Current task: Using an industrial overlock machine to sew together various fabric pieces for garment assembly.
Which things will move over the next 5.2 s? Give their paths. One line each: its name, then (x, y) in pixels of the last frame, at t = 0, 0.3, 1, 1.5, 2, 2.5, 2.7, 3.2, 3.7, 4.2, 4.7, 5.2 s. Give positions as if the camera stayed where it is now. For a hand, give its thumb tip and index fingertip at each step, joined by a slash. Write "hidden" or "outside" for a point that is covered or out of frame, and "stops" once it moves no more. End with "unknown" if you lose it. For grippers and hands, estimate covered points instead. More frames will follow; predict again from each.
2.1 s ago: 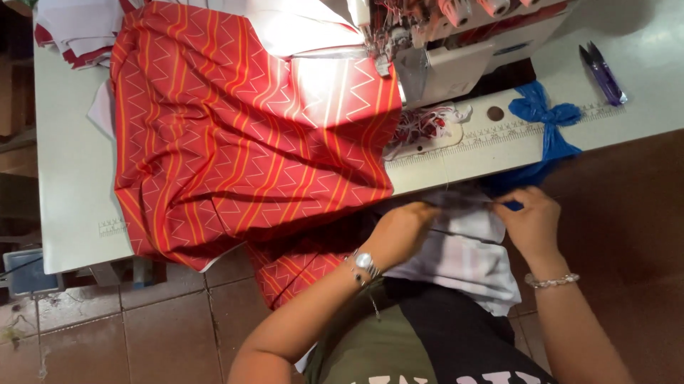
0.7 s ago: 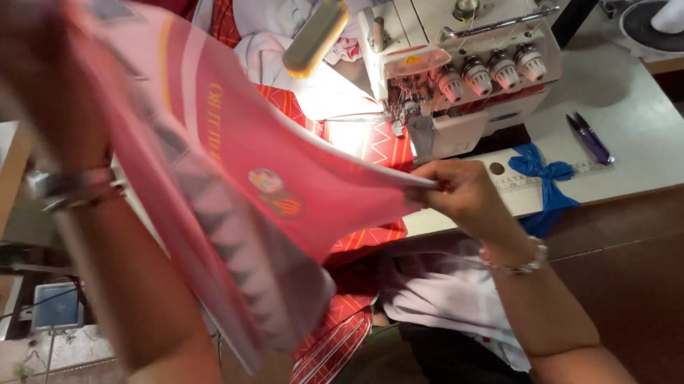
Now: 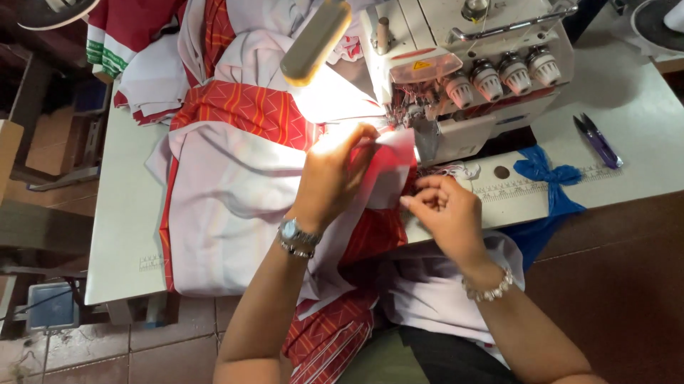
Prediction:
white-backed printed fabric panel: (251, 203) (258, 203) (257, 209) (256, 215) (255, 218) (257, 218) (256, 217) (260, 213) (269, 212) (269, 203) (269, 205) (273, 209)
left hand: (373, 150)/(377, 141) (388, 168)/(391, 151) (375, 154)/(374, 143) (377, 157)/(374, 147) (371, 155)/(365, 151) (379, 151)/(373, 149) (379, 150)/(372, 147) (385, 143)/(384, 133) (396, 178)/(399, 152) (404, 178)/(402, 143) (413, 205)/(405, 173) (400, 214)/(408, 213)
right hand: (408, 202)/(412, 186) (416, 196)/(422, 182) (406, 193)/(417, 184) (410, 206)/(417, 214) (411, 210)/(409, 220) (415, 207)/(417, 225) (411, 215)/(415, 221) (411, 223)/(413, 223) (408, 229)/(409, 229) (417, 220)/(417, 220) (413, 203)/(413, 204) (427, 204)/(424, 190)

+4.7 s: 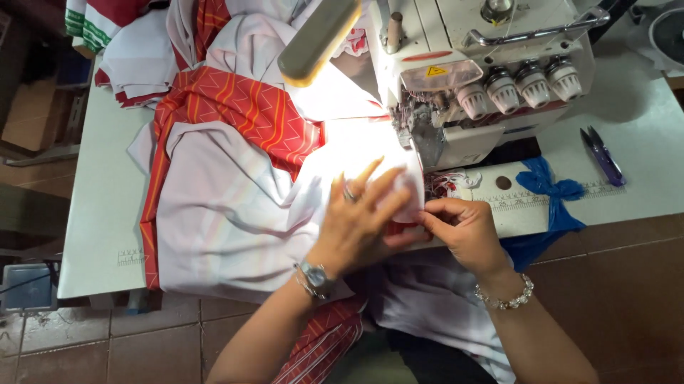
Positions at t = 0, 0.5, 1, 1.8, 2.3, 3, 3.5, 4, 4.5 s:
red zigzag-patterned fabric panel: (240, 105) (239, 114) (232, 113) (221, 107) (213, 120) (225, 111) (231, 111) (229, 110) (221, 113)
left hand: (416, 217)/(410, 183) (402, 228)/(412, 228) (404, 233)/(413, 231) (380, 147)/(360, 112) (398, 267)/(396, 264) (386, 174)/(388, 157) (381, 174)/(375, 150) (378, 158)/(373, 127) (379, 145)/(373, 114)
right hand: (415, 213)/(415, 214) (431, 219)/(430, 204) (423, 223)/(416, 229) (387, 222)/(395, 210) (403, 245)/(402, 241) (393, 214)/(400, 220) (408, 218)/(419, 234) (394, 214)/(406, 223) (396, 202)/(405, 210)

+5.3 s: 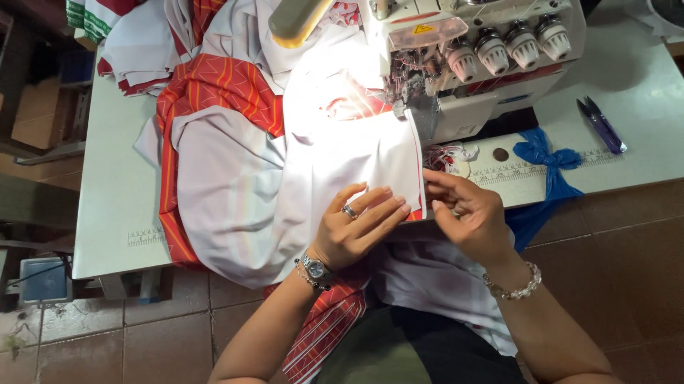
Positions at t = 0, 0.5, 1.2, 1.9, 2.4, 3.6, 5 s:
red zigzag-patterned fabric panel: (219, 87) (209, 83) (199, 76) (206, 93) (337, 94) (342, 102) (342, 102)
white-backed printed fabric panel: (278, 181) (275, 177) (262, 167) (293, 173) (320, 70) (257, 43) (257, 43)
red zigzag-patterned fabric panel: (331, 309) (331, 309) (331, 309) (331, 309) (331, 309) (306, 294) (240, 228)
left hand: (401, 215)/(410, 209) (393, 217)/(406, 209) (376, 135)/(385, 119) (268, 172)/(258, 152) (326, 197)/(323, 179) (274, 294)/(275, 285) (237, 150)/(280, 124)
right hand: (430, 203)/(421, 176) (421, 203)/(415, 208) (402, 140)/(402, 126) (447, 179)/(440, 189) (385, 244)/(384, 250) (359, 261)/(344, 254) (352, 207)/(371, 143)

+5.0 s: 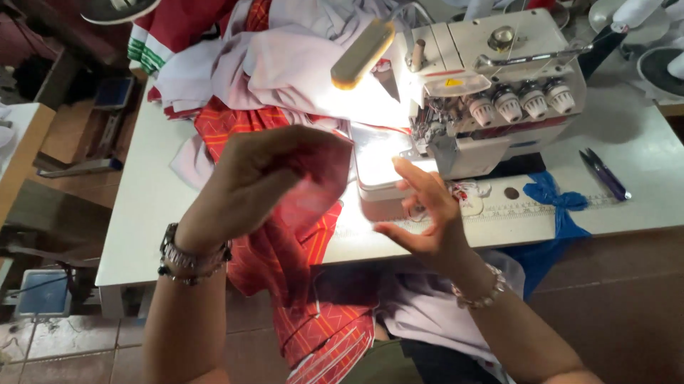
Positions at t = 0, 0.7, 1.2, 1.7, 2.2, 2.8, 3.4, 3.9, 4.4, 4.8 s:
red zigzag-patterned fabric panel: (289, 229) (319, 201) (310, 178) (292, 126) stops
white-backed printed fabric panel: (433, 311) (433, 311) (433, 311) (433, 311) (475, 308) (365, 335) (290, 208) (294, 203) (294, 209) (293, 209)
left hand: (294, 163)/(334, 143) (328, 144)/(329, 122) (435, 211)/(432, 162) (449, 260)/(455, 255) (435, 276)/(439, 268) (310, 380)/(338, 347) (391, 179)/(385, 164) (405, 157)/(404, 153) (404, 156)/(400, 152) (402, 154)/(398, 152)
right hand: (378, 223)/(399, 167) (416, 175)/(410, 180) (425, 200)/(425, 207) (502, 255)/(499, 266) (500, 283)/(501, 260) (494, 334)/(498, 329) (406, 205)/(411, 188) (427, 218)/(430, 212) (432, 215)/(423, 210) (429, 217)/(424, 213)

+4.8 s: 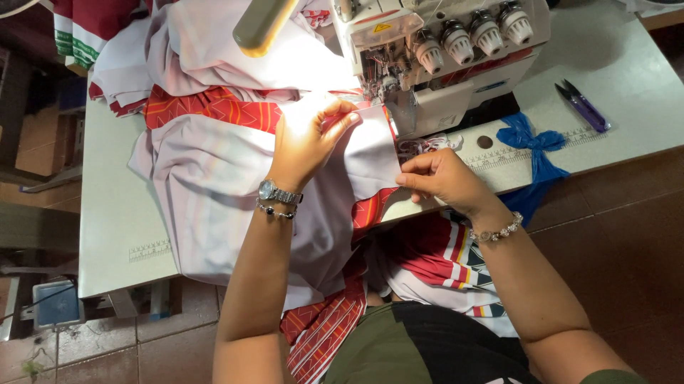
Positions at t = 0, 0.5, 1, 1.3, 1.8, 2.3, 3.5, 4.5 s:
red zigzag-patterned fabric panel: (219, 109) (215, 105) (217, 96) (213, 90) (215, 91) (207, 103) (196, 100) (192, 112)
white-backed printed fabric panel: (240, 197) (239, 194) (251, 188) (247, 179) (247, 179) (246, 184) (233, 185) (232, 203)
left hand: (355, 119)/(351, 117) (358, 118)/(356, 113) (381, 153)/(380, 120) (395, 167)/(386, 122) (385, 154)/(373, 118) (387, 181)/(389, 180) (357, 117)/(348, 88) (369, 156)/(371, 133)
right hand: (398, 182)/(393, 178) (396, 191)/(396, 190) (398, 195)/(399, 196) (399, 203)/(399, 205) (400, 192)/(401, 191) (394, 178)/(394, 178) (389, 135)/(396, 138) (404, 150)/(398, 159)

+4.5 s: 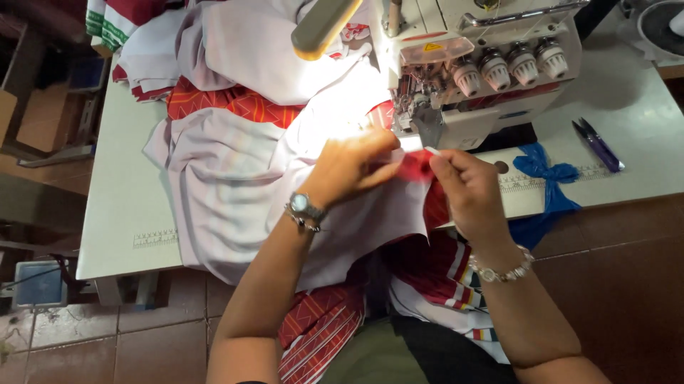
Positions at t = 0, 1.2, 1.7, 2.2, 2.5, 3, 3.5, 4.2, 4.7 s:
red zigzag-patterned fabric panel: (237, 103) (246, 96) (248, 99) (243, 102) (244, 102) (230, 90) (219, 96) (283, 47) (290, 93)
white-backed printed fabric panel: (267, 197) (275, 173) (294, 174) (292, 185) (292, 183) (274, 169) (276, 172) (264, 49) (251, 112)
left hand: (394, 166)/(399, 144) (385, 132)/(378, 113) (419, 221)/(430, 192) (401, 222)/(411, 218) (400, 219)/(409, 217) (390, 168)/(398, 157) (323, 228)/(293, 153) (240, 60)/(240, 35) (307, 280)/(306, 288)
right hand: (430, 165)/(422, 173) (409, 181)/(418, 193) (416, 194)/(411, 183) (444, 213)/(433, 178) (429, 207)/(423, 210) (415, 154)/(413, 153) (480, 154)/(470, 153) (455, 174)/(446, 181) (406, 251)/(405, 262)

